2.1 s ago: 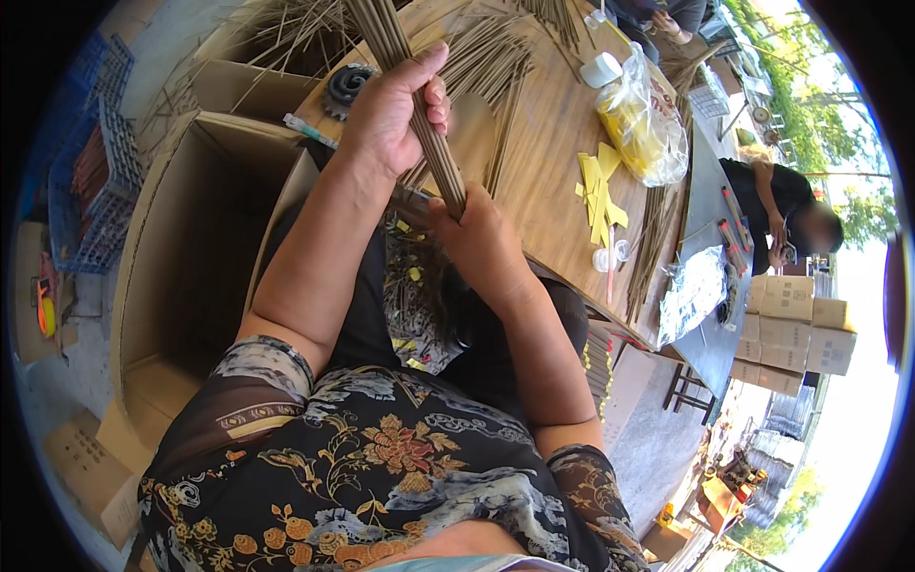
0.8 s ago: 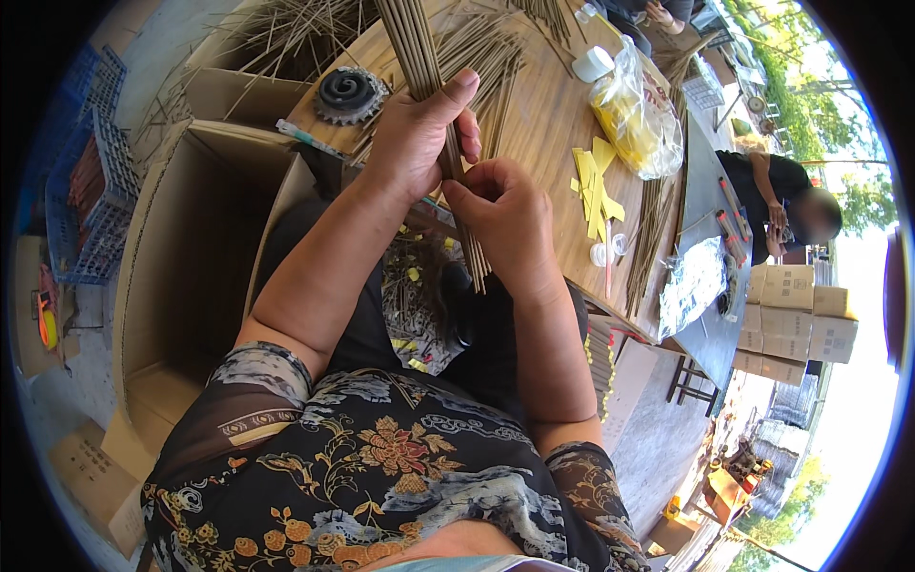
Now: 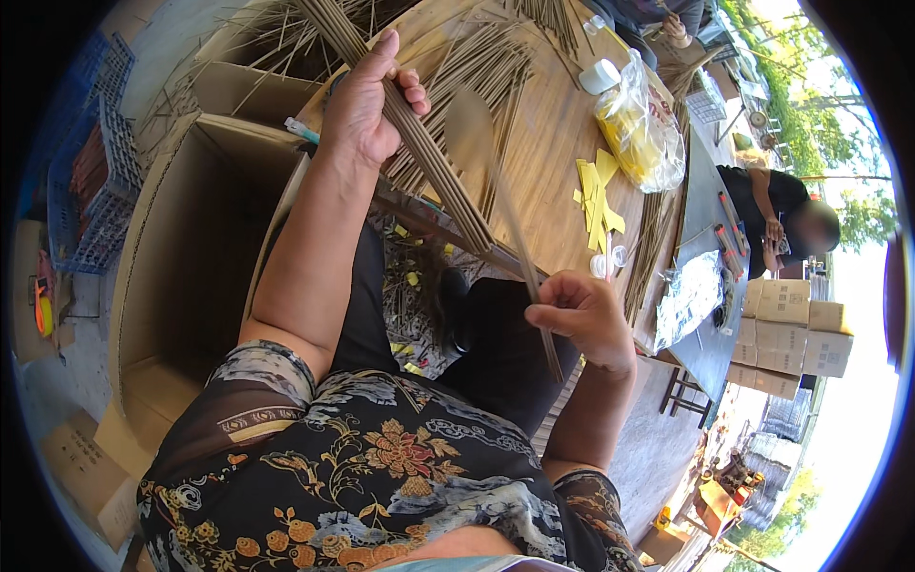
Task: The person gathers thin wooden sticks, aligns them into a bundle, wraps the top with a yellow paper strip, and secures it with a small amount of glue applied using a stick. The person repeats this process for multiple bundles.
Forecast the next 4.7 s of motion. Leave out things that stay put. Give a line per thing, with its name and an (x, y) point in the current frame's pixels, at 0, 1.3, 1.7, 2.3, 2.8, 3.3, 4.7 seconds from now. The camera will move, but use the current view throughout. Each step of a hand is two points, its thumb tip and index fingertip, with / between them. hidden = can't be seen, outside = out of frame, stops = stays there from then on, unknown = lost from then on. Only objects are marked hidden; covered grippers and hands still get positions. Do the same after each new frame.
bundle of thin brown sticks: (403, 122) (436, 140) (446, 128) (433, 142) (434, 142) (431, 142) (434, 120)
left hand: (391, 30)/(385, 70) (455, 68)/(451, 97) (476, 83)/(466, 119) (433, 52)/(433, 95) (432, 52)/(430, 94) (433, 51)/(431, 94) (435, 59)/(440, 99)
right hand: (532, 306)/(540, 310) (437, 211)/(461, 221) (434, 202)/(457, 201) (500, 188)/(510, 199) (526, 179)/(527, 188) (488, 181)/(503, 191) (457, 181)/(465, 158)

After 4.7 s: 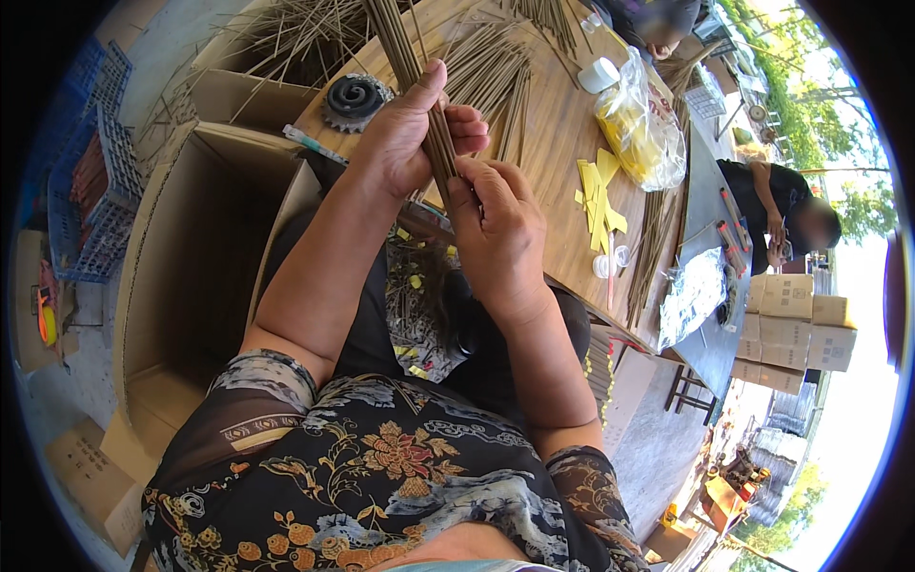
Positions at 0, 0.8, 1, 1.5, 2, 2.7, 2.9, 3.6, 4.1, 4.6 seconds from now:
bundle of thin brown sticks: (433, 126) (436, 153) (444, 155) (621, 118) (615, 126) (656, 154) (653, 162) (656, 164) (639, 239) (655, 235)
left hand: (432, 63)/(439, 104) (441, 65)/(431, 97) (463, 73)/(448, 112) (694, 168)/(666, 170) (716, 122)/(687, 131) (762, 210)/(731, 189) (754, 214)/(717, 193) (773, 132)/(739, 148) (735, 211)/(690, 240) (724, 325)/(676, 334)
right hand: (457, 187)/(466, 164) (445, 232)/(442, 224) (437, 252)/(445, 244) (550, 181)/(561, 175) (544, 176)/(547, 168) (566, 175)/(564, 158) (569, 180)/(569, 159) (566, 204)/(562, 211) (536, 317)/(537, 320) (477, 350)/(483, 339)

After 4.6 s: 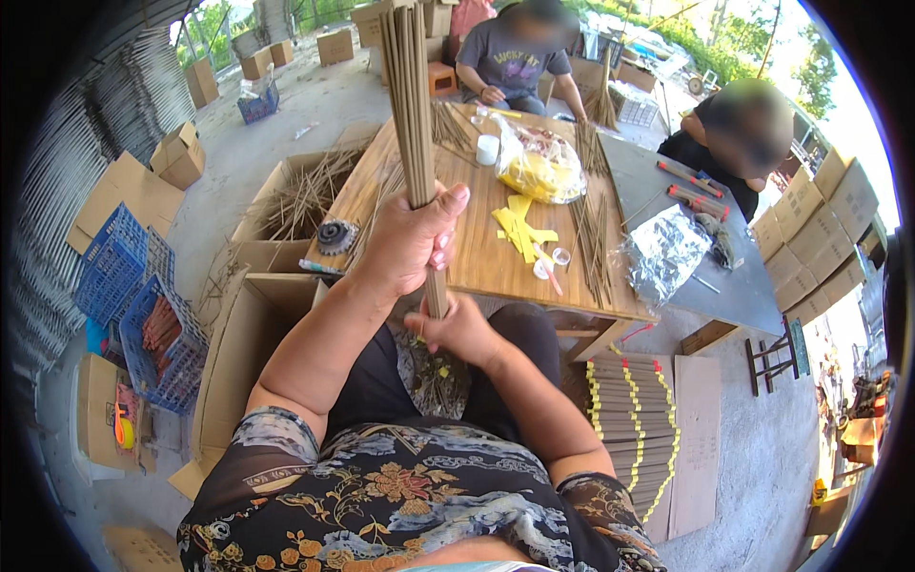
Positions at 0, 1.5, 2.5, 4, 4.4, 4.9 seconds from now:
bundle of thin brown sticks: (422, 193) (475, 301) (471, 294) (447, 298) (451, 287) (458, 276)
left hand: (463, 191)/(443, 217) (472, 340)/(471, 333) (465, 325)/(462, 314) (431, 295)/(448, 325) (450, 321)/(446, 326) (450, 308)/(445, 296)
right hand: (409, 323)/(417, 320) (474, 236)/(484, 263) (481, 239)/(485, 268) (464, 227)/(467, 256) (452, 230)/(459, 261) (452, 223)/(462, 245)

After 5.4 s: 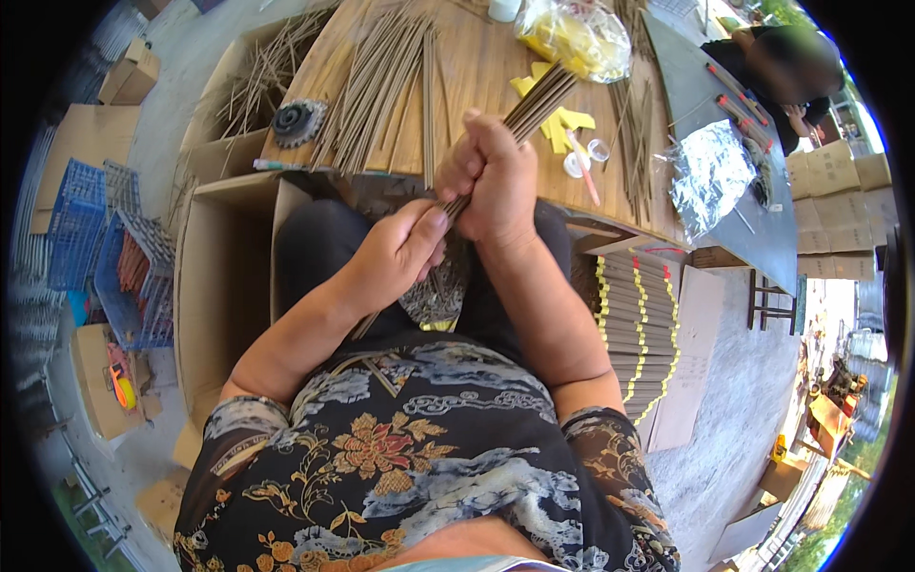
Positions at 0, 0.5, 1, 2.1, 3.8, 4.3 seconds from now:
bundle of thin brown sticks: (469, 193) (422, 156) (407, 133) (405, 129) (392, 197) (398, 198)
left hand: (441, 212)/(450, 229) (408, 180)/(424, 200) (392, 150)/(413, 174) (384, 144)/(413, 167) (368, 196)/(398, 234) (375, 195)/(402, 235)
right hand: (475, 115)/(485, 152) (550, 15)/(522, 17) (499, 111)/(530, 95) (529, 102)/(535, 107) (395, 217)/(413, 226) (402, 215)/(419, 221)

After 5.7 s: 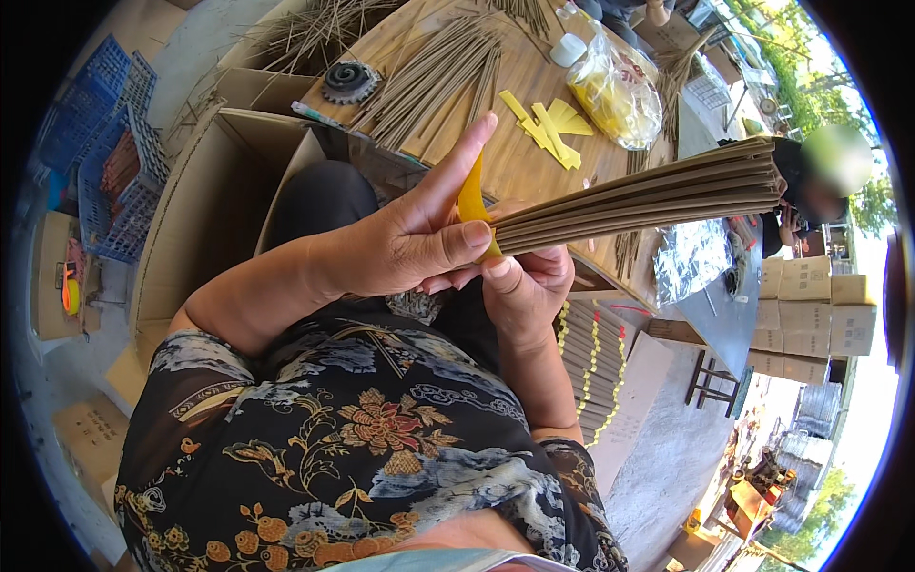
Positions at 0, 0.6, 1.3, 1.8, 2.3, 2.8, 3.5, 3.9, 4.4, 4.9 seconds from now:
bundle of thin brown sticks: (529, 229) (507, 199) (507, 200) (512, 166) (550, 210) (555, 243) (530, 219) (532, 214) (537, 212) (531, 200)
yellow paper strip: (475, 203) (488, 212) (487, 220) (494, 184) (495, 183) (490, 222) (468, 213) (472, 224) (473, 236) (489, 229)
left hand: (488, 231)/(492, 134) (478, 193)/(474, 140) (480, 197)/(497, 181) (487, 189)/(475, 106) (511, 230)/(504, 124) (526, 237)/(543, 228) (490, 230)/(483, 235) (464, 232)/(490, 202) (463, 235)/(494, 192) (455, 218)/(499, 183)
right hand: (500, 270)/(492, 219) (476, 231)/(489, 197) (488, 234)/(498, 240) (485, 210)/(500, 201) (519, 244)/(505, 225) (514, 286)/(497, 237) (500, 211)/(492, 208) (500, 204)/(493, 205) stops

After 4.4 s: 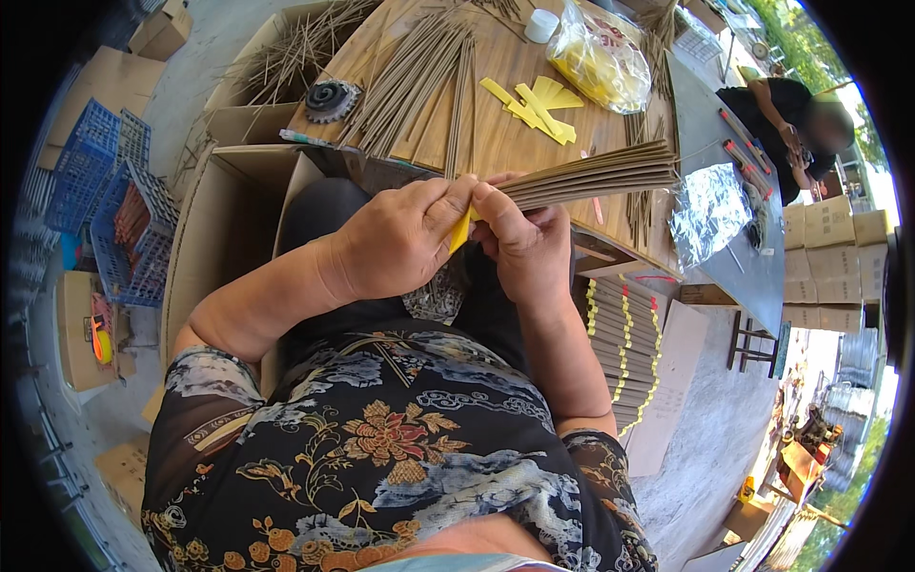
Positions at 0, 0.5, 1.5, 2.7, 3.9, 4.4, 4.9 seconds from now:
bundle of thin brown sticks: (522, 192) (515, 180) (494, 172) (552, 219) (500, 166) (527, 158) hidden
yellow paper strip: (462, 227) (478, 217) (458, 190) (491, 271) (467, 226) (498, 212) hidden
pink glue applicator stick: (596, 207) (596, 207) (596, 207) (596, 207) (596, 207) (609, 173) (601, 192)
left hand: (454, 228)/(474, 179) (446, 213)/(479, 170) (458, 215)/(473, 182) (492, 256)/(491, 248) (465, 223)/(476, 225) (497, 206)/(500, 215) unknown
right hand: (484, 189)/(479, 193) (482, 183)/(474, 192) (462, 214)/(486, 173) (604, 140)/(574, 197) (619, 176)/(617, 182) (610, 200)/(606, 197) (610, 203)/(609, 208)

